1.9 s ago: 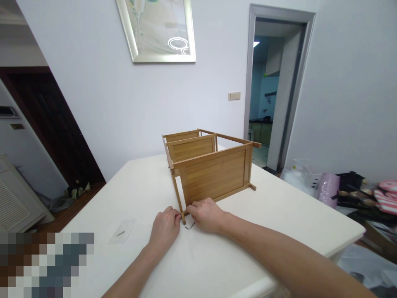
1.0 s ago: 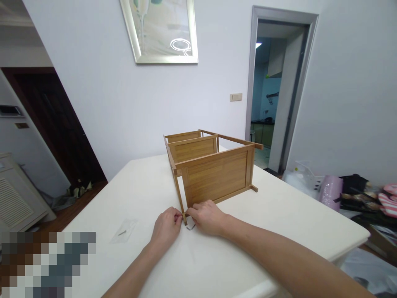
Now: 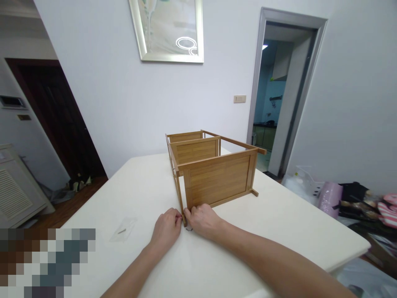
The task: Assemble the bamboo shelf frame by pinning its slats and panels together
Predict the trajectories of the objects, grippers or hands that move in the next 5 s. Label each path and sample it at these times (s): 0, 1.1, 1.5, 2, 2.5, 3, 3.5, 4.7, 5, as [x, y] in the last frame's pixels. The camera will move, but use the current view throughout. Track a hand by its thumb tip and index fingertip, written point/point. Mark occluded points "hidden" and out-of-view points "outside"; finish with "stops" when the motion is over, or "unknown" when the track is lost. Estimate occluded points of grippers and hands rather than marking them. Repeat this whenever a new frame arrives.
silver hex key: [190, 229] [190, 229] [190, 229] [189, 234] [187, 234] [186, 218] [181, 213] [160, 169] [160, 172]
left hand: [177, 217]/[180, 220] [172, 222]/[175, 225] [170, 224]/[175, 224] [172, 220]/[176, 222] [171, 221]/[175, 223] [171, 210]/[176, 217] [179, 209]/[181, 219] [148, 163]/[151, 167] [149, 166]/[151, 170]
right hand: [191, 216]/[190, 216] [196, 217]/[194, 217] [196, 223]/[194, 224] [195, 232]/[189, 231] [194, 229]/[192, 232] [196, 221]/[189, 221] [186, 213]/[182, 217] [180, 185]/[177, 173] [170, 182]/[173, 164]

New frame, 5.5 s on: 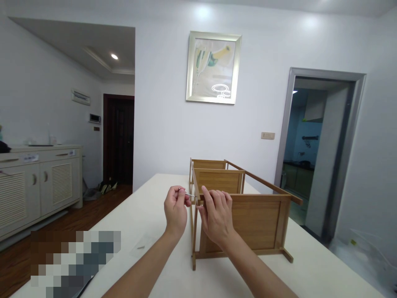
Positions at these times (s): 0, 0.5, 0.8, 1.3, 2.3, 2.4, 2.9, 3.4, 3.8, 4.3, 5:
left hand: [184, 188]/[184, 191] [183, 188]/[183, 192] [184, 188]/[183, 190] [186, 188]/[185, 192] [186, 193]/[186, 196] [186, 193]/[187, 194] [183, 190]/[187, 193] [183, 189]/[183, 201] [185, 191]/[184, 201] [187, 200]/[184, 203] [184, 195]/[184, 201]
right hand: [202, 204]/[202, 187] [199, 203]/[197, 191] [199, 203]/[197, 190] [197, 214]/[200, 200] [201, 217]/[202, 197] [198, 218]/[200, 198] [196, 221]/[202, 197] stops

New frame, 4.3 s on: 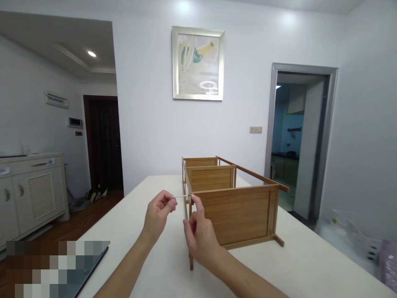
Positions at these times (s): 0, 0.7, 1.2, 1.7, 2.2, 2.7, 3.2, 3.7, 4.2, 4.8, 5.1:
left hand: [177, 199]/[174, 203] [174, 195]/[174, 201] [174, 193]/[175, 205] [177, 194]/[176, 203] [176, 200]/[179, 193] [172, 192]/[175, 203] [176, 197]/[178, 206] [176, 200]/[180, 197] [176, 193]/[177, 207] [179, 193]/[181, 197] [176, 196]/[179, 193]

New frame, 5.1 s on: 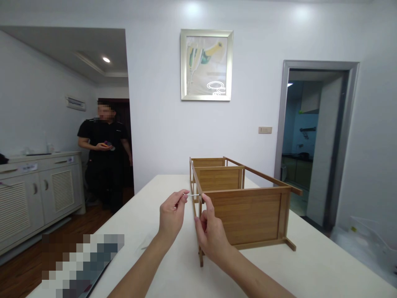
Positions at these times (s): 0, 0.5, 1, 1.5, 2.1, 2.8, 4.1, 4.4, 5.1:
silver hex key: [192, 195] [193, 196] [192, 194] [193, 195] [193, 195] [194, 195] [191, 250] stops
left hand: [186, 195]/[189, 193] [184, 187]/[189, 195] [187, 190]/[188, 200] [189, 199]/[192, 200] [190, 196]/[190, 195] [190, 195]/[190, 197] [183, 245]/[186, 249] stops
right hand: [200, 217]/[204, 194] [199, 218]/[204, 195] [200, 218]/[204, 194] [200, 218]/[205, 194] [204, 217]/[208, 194] [210, 249]/[202, 233] [210, 254]/[205, 251] [199, 259]/[206, 260] [201, 257]/[205, 263]

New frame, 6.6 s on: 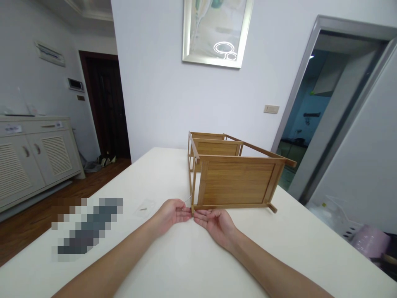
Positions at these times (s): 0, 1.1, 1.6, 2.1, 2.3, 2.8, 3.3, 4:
left hand: [185, 206]/[184, 205] [178, 211]/[178, 213] [178, 210]/[178, 213] [179, 211]/[179, 214] [179, 211]/[179, 213] [181, 209]/[179, 212] [181, 210]/[179, 213] [180, 207]/[179, 210]

